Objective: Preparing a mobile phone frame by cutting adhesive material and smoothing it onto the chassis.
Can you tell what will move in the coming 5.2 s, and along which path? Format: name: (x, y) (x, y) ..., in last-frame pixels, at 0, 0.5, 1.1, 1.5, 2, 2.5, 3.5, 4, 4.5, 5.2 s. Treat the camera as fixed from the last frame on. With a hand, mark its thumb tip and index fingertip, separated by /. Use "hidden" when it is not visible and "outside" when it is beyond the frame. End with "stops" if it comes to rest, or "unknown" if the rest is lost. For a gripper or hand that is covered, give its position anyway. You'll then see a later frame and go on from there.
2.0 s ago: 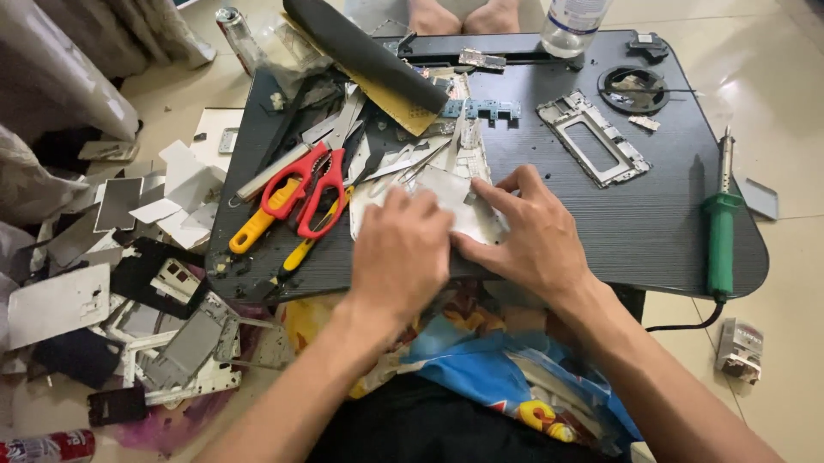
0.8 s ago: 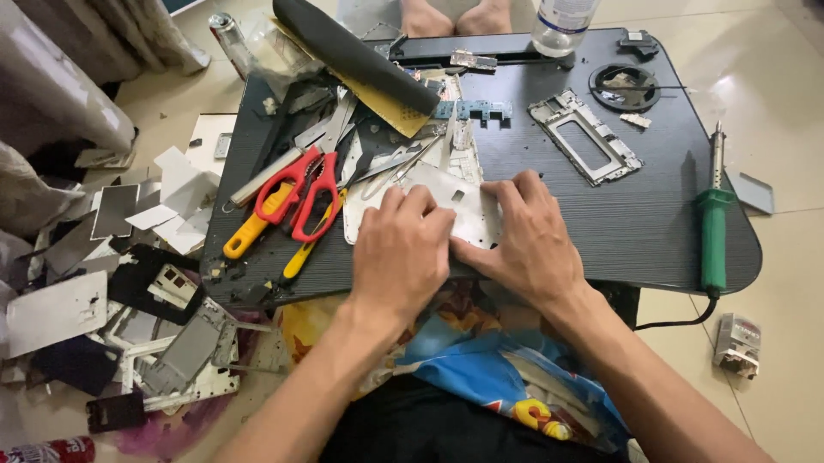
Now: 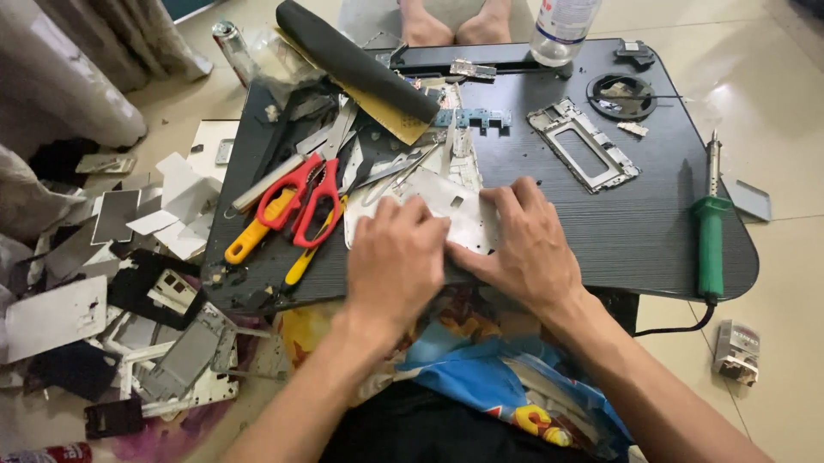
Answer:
silver metal phone chassis plate: (449, 213) (450, 211) (449, 211) (449, 211) (449, 210) (449, 209) (455, 208) (478, 204) (491, 203) (495, 204)
left hand: (436, 236)/(442, 235) (437, 239)/(443, 238) (413, 229)/(426, 232) (425, 241)/(433, 239) (429, 235)/(435, 236) (421, 225)/(429, 226) (387, 199)/(391, 197) (397, 220)/(403, 211) (446, 226)/(448, 233) (442, 219)/(442, 226)
right hand: (441, 244)/(487, 195) (442, 241)/(489, 194) (442, 242)/(487, 194) (443, 241)/(486, 194) (445, 242)/(488, 194) (444, 241)/(488, 194) (457, 244)/(490, 188) (458, 227)/(472, 163) (440, 259)/(471, 173) (444, 251)/(471, 175)

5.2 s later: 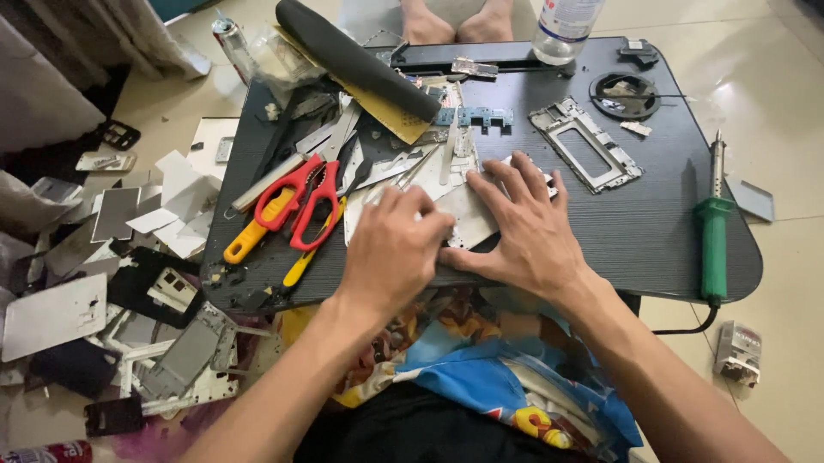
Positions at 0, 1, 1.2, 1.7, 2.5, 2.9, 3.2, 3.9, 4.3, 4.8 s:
left hand: (441, 221)/(442, 228) (450, 231)/(443, 240) (447, 232)/(444, 241) (437, 223)/(437, 232) (429, 222)/(429, 224) (427, 219)/(427, 215) (430, 216)/(429, 214) (437, 218)/(434, 229) (412, 199)/(411, 201) (397, 192)/(404, 189)
right hand: (444, 254)/(471, 177) (442, 255)/(471, 175) (442, 256)/(469, 175) (440, 255)/(469, 173) (435, 255)/(469, 174) (435, 256)/(470, 174) (434, 255)/(469, 174) (438, 253)/(470, 175) (435, 245)/(480, 169) (463, 226)/(478, 167)

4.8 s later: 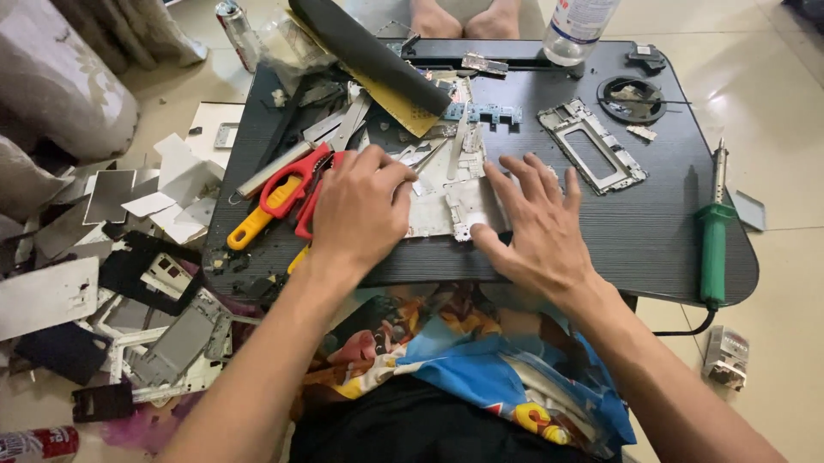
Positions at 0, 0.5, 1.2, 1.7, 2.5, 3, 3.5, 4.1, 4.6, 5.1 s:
left hand: (405, 186)/(413, 184) (412, 182)/(414, 180) (441, 203)/(438, 207) (449, 204)/(443, 207) (448, 207)/(445, 206) (441, 202)/(449, 201) (447, 203)/(446, 206) (444, 203)/(443, 206) stops
right hand: (470, 223)/(486, 165) (471, 234)/(482, 172) (460, 234)/(488, 171) stops

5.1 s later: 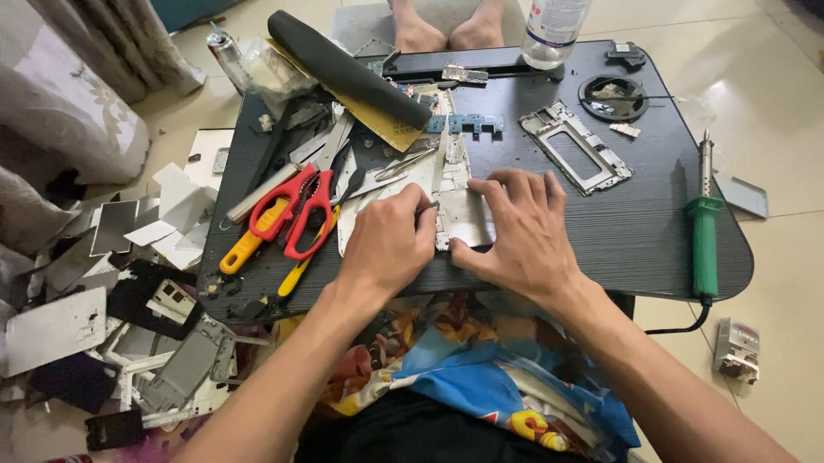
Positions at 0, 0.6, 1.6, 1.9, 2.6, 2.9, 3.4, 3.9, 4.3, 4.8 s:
small folded piece of sandpaper: hidden hidden hidden hidden (379, 226) (398, 231) (430, 241) (435, 249) (430, 243) (426, 238)
left hand: (430, 211)/(425, 219) (432, 217)/(427, 227) (434, 223)/(425, 231) (433, 220)/(426, 225) (398, 229)/(384, 215) (399, 224)/(389, 222) (427, 223)/(427, 227) (428, 238)/(428, 244) (425, 231)/(426, 234) (428, 230)/(426, 233)
right hand: (445, 243)/(473, 182) (445, 241)/(473, 184) (446, 243)/(473, 183) (447, 242)/(473, 183) (434, 253)/(463, 184) (433, 258)/(461, 186) (435, 256)/(463, 187) (433, 256)/(460, 191) stops

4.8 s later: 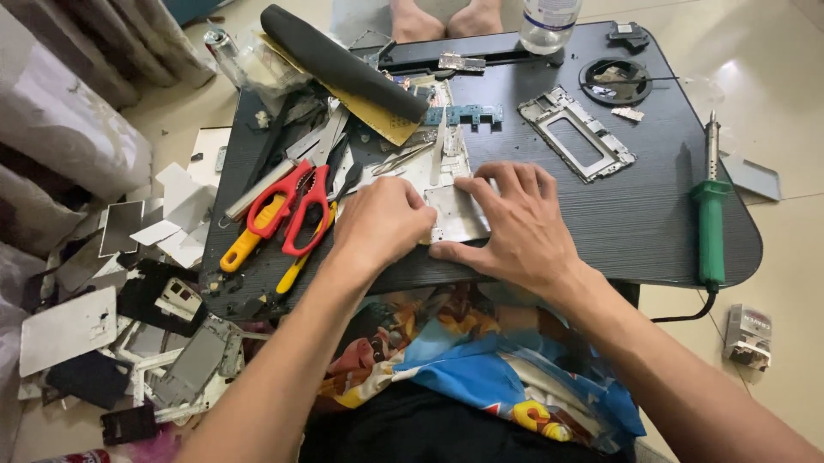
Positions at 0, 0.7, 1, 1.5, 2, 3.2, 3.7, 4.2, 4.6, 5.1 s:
silver metal phone chassis plate: (482, 210) (479, 215) (482, 218) (452, 211) (443, 215) stops
small folded piece of sandpaper: (425, 229) (418, 222) (415, 218) (411, 197) (404, 203) hidden hidden hidden hidden hidden
left hand: (426, 221)/(425, 224) (418, 196)/(406, 187) (432, 220)/(424, 216) (418, 226)/(417, 187) (403, 208)/(410, 197) (404, 218)/(409, 216) (411, 213)/(417, 213) (399, 205)/(400, 204) (418, 217)/(427, 217) (423, 210)/(422, 209)
right hand: (428, 249)/(459, 183) (490, 249)/(506, 182) (482, 254)/(505, 184) (447, 241)/(483, 181) (439, 247)/(471, 186) stops

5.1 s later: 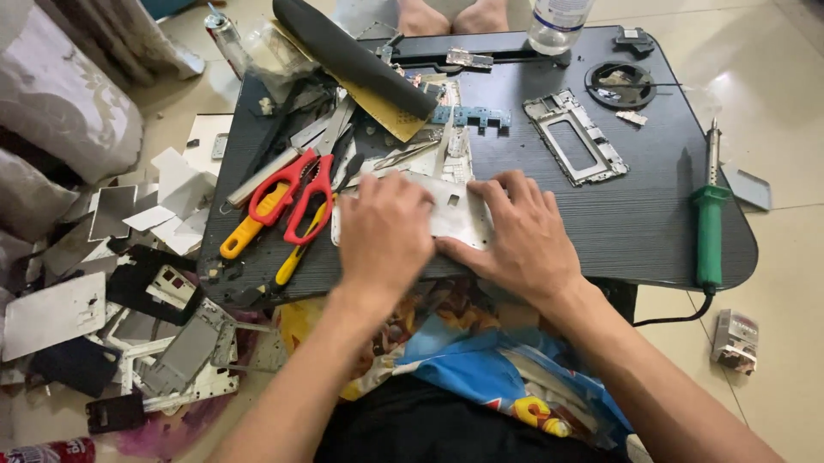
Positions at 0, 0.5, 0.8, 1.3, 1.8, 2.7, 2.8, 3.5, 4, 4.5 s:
left hand: (425, 205)/(423, 204) (424, 198)/(421, 189) (447, 219)/(450, 224) (440, 222)/(443, 228) (435, 224)/(447, 229) (427, 204)/(432, 213) (414, 201)/(418, 207) (417, 200)/(426, 203) (419, 208)/(427, 209) (424, 206)/(429, 209)

